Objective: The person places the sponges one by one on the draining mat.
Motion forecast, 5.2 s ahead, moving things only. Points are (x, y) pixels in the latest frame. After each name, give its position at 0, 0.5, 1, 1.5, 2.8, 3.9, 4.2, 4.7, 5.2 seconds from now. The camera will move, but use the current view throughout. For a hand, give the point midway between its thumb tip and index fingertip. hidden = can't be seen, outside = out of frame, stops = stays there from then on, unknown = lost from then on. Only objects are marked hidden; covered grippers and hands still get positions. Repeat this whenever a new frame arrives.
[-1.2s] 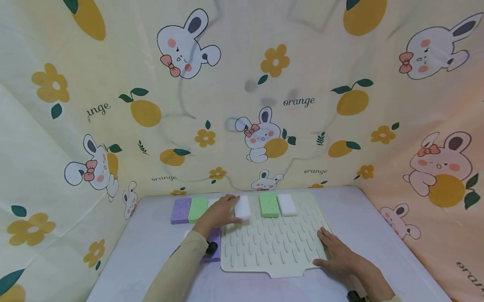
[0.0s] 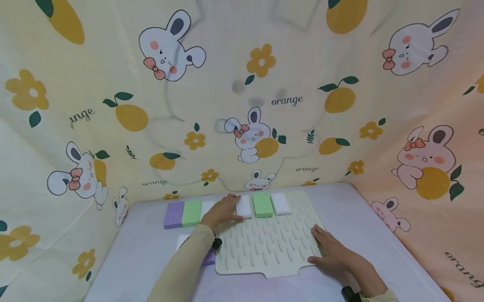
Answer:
left hand: (247, 207) (248, 207) (248, 207) (243, 207) (214, 214) (182, 215) (177, 215) stops

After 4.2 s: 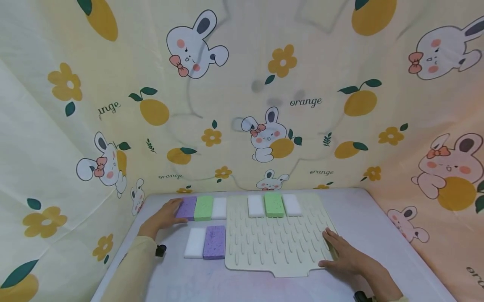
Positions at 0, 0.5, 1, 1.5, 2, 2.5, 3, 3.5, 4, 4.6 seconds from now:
purple sponge: (187, 208) (187, 208) (187, 208) (187, 208) (186, 208) (187, 208) (185, 209) (182, 207) (196, 202) (217, 203)
left hand: (190, 210) (188, 209) (189, 208) (189, 209) (189, 210) (189, 209) (187, 211) (185, 207) (197, 202) (218, 204)

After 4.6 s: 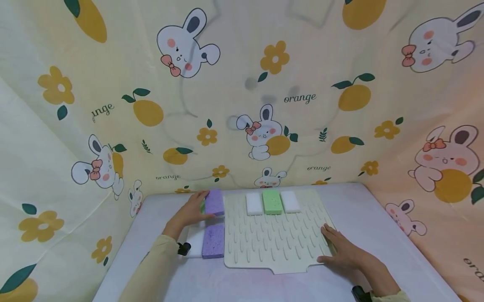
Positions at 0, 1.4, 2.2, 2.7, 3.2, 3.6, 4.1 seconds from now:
purple sponge: (214, 202) (236, 204) stops
left hand: (216, 203) (238, 204) (238, 204) (236, 204) (229, 209) (219, 218) (205, 228)

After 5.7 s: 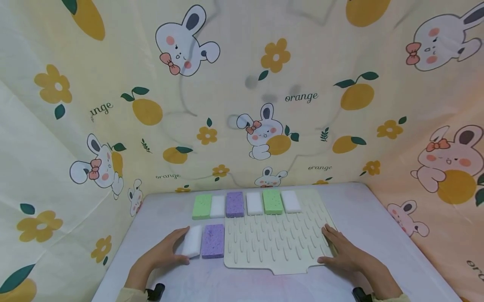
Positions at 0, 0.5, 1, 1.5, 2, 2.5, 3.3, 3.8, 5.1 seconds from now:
white sponge: (192, 241) (189, 238) (198, 230) (215, 227) (233, 225) (256, 227) (282, 230) (298, 233) (307, 234)
left hand: (194, 243) (191, 239) (200, 231) (217, 228) (234, 227) (258, 227) (284, 230) (300, 231) (308, 232)

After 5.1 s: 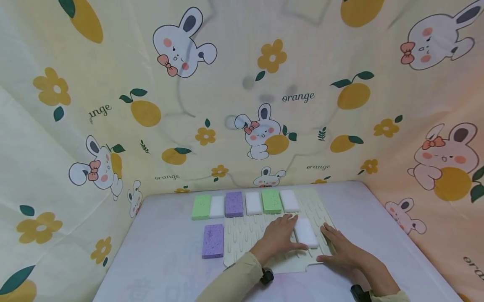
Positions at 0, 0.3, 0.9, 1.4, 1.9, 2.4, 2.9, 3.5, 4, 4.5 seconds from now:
purple sponge: (213, 241) (213, 241) (213, 241) (213, 241) (213, 241) (213, 241) (213, 241) (211, 240) (214, 238) (225, 234)
left hand: (306, 231) (296, 231) (266, 230) (237, 231) (222, 233) (215, 239) unknown

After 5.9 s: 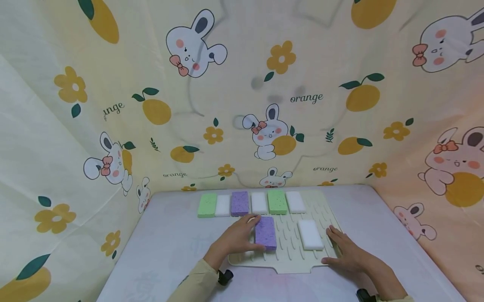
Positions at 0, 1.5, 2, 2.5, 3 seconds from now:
purple sponge: (265, 233) (286, 233) stops
left hand: (267, 232) (288, 231) (289, 233) (283, 229) (258, 219)

